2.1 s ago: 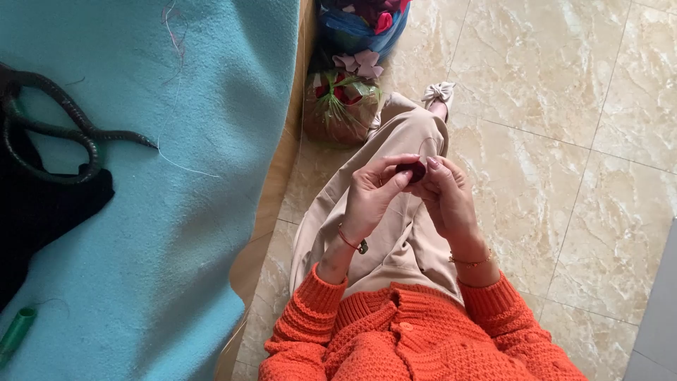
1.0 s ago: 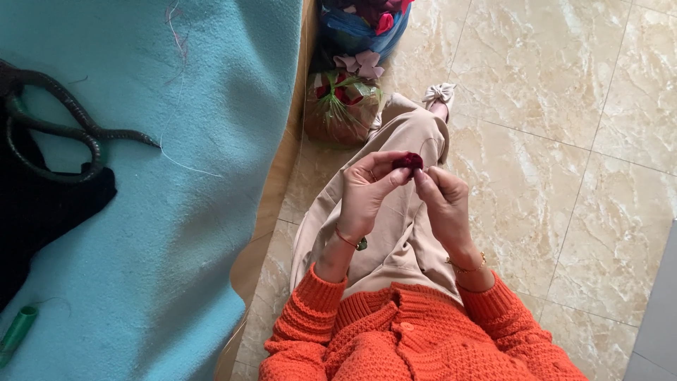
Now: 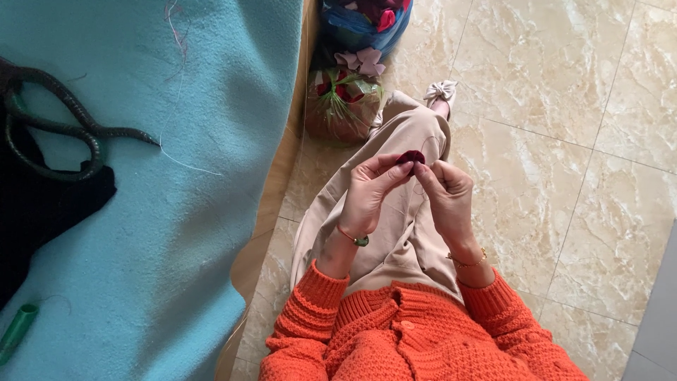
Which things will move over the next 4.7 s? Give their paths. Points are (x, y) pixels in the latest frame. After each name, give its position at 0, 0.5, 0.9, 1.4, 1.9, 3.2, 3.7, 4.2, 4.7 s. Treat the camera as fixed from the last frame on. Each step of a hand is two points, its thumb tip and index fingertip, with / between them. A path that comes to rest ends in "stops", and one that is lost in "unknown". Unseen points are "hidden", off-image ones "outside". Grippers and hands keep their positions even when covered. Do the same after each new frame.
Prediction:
sewing needle with thread: hidden hidden hidden (412, 174) (426, 162) (413, 164) (418, 165) (417, 161) (409, 163)
left hand: (407, 166)/(406, 155) (410, 168)/(404, 157) (413, 173)/(410, 158) (408, 174)/(408, 161) (400, 167)/(400, 154) (408, 176)/(414, 169) (412, 177)/(415, 164) (408, 167)/(403, 146) (406, 166)/(401, 142)
right hand: (413, 164)/(429, 194) (415, 160)/(433, 194) (415, 161)/(430, 196) (410, 172)/(431, 202) (428, 161)/(432, 185) (409, 170)/(410, 179) (415, 169)/(416, 180) (418, 164)/(412, 169) (412, 167)/(407, 165)

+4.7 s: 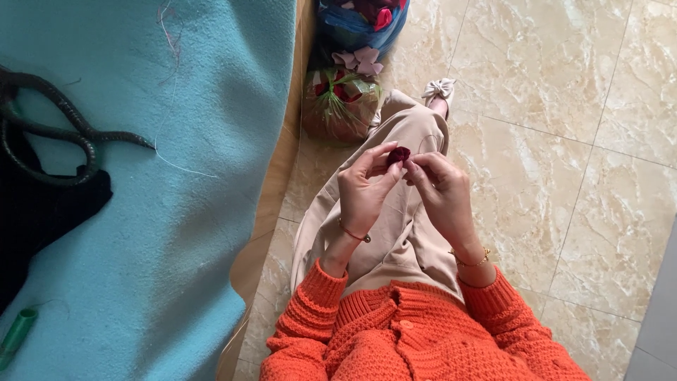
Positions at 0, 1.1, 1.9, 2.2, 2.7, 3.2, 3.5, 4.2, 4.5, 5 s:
small burgundy fabric flower: (399, 157) (344, 143) (328, 138) (334, 137) (325, 134) (362, 145) (405, 172) (412, 179) (412, 174) (403, 165)
sewing needle with thread: (407, 162) (446, 162) (535, 156) (581, 189) hidden hidden hidden hidden hidden hidden
left hand: (404, 165)/(398, 141) (343, 151)/(326, 132) (328, 146)/(312, 128) (334, 146)/(319, 126) (324, 139)/(306, 124) (360, 150)/(342, 134) (402, 178)/(386, 147) (410, 185)/(400, 154) (408, 178)/(400, 151) (402, 166)/(402, 154)
right hand: (411, 166)/(405, 164) (452, 165)/(450, 161) (547, 158)/(541, 154) (588, 192)/(588, 191) unknown

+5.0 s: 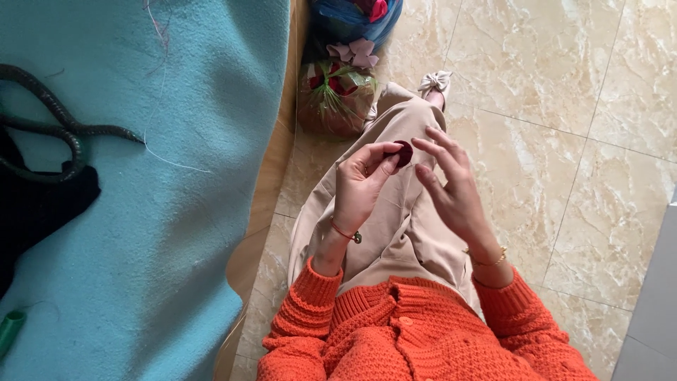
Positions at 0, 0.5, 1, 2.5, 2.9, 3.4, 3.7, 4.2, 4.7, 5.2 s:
small burgundy fabric flower: (400, 153) (391, 150) (402, 159) (394, 159) (404, 159) (405, 160) (412, 160) (414, 161) (412, 161) (406, 164)
sewing needle with thread: hidden (399, 171) (405, 172) (418, 180) (416, 176) (413, 171) hidden hidden hidden hidden
left hand: (398, 155)/(399, 143) (393, 160)/(391, 146) (403, 167)/(403, 154) (396, 164)/(401, 156) (408, 168)/(415, 162) (406, 169)/(412, 165) (411, 174)/(413, 158) (403, 166)/(405, 150) (412, 171)/(409, 141) (411, 173)/(415, 163)
right hand: (414, 167)/(410, 141) (407, 172)/(398, 158) (417, 173)/(407, 170) (429, 180)/(425, 168) (411, 167)/(416, 187) (412, 169)/(422, 196) (415, 167)/(428, 197) stops

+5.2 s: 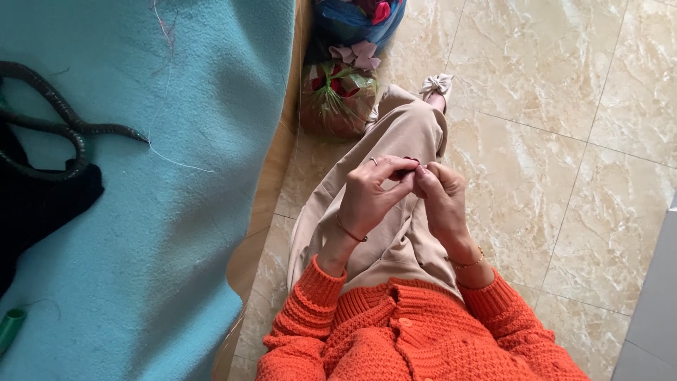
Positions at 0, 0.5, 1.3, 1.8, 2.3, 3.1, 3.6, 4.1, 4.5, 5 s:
left hand: (413, 174)/(417, 164) (409, 172)/(411, 164) (410, 169)/(410, 152) (416, 170)/(418, 158) (417, 171)/(417, 151) (409, 174)/(417, 166) stops

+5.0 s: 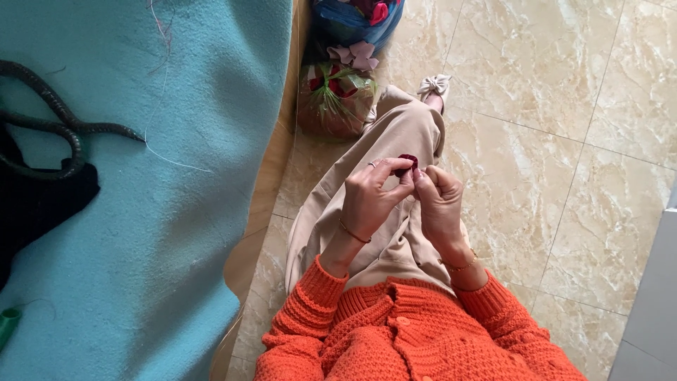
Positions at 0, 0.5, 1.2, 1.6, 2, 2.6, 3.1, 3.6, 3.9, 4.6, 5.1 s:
small burgundy fabric flower: (407, 163) (416, 164) (414, 166) (415, 167) (413, 166) (409, 169) (407, 166) (407, 167) (383, 157) (373, 151) (385, 155)
sewing needle with thread: hidden hidden hidden hidden hidden hidden hidden (419, 168) (428, 162) (433, 182) (429, 187)
left hand: (411, 171)/(412, 165) (412, 178)/(412, 154) (412, 175)/(408, 160) (406, 167)/(411, 161) (413, 173)/(412, 149) (411, 179)/(411, 167) (408, 175)/(412, 168) (407, 175)/(411, 167) (382, 165)/(385, 155) (372, 158)/(372, 150) (384, 161)/(385, 152)
right hand: (414, 170)/(427, 198) (422, 164)/(427, 192) (420, 165)/(436, 200) (419, 164)/(435, 198) (419, 163)/(434, 198) (419, 165)/(429, 191) (416, 174)/(430, 199) (424, 164)/(431, 189) (431, 161)/(426, 146) (440, 179)/(434, 182) (437, 185)/(431, 186)

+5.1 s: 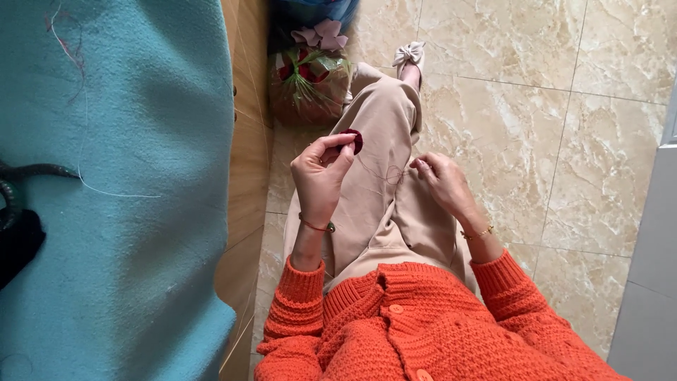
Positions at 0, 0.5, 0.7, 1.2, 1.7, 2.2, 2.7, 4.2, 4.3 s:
small burgundy fabric flower: (352, 141) (351, 141) (352, 141) (368, 147) (370, 151) (371, 152) (370, 149) (375, 152) (375, 152)
sewing needle with thread: (409, 165) (407, 162) (405, 161) (399, 160) (391, 159) (382, 158) (380, 158) hidden hidden
left hand: (352, 147)/(351, 138) (351, 148)/(349, 138) (352, 148)/(352, 139) (369, 152)/(365, 139) (370, 155)/(368, 142) stops
right hand: (417, 163)/(412, 164) (411, 166)/(412, 163) (467, 128)/(471, 133) (403, 154)/(395, 135) (397, 154)/(391, 155) (387, 160)/(386, 156) (381, 161)/(382, 160) (381, 157)/(380, 155) (384, 157)/(383, 145)

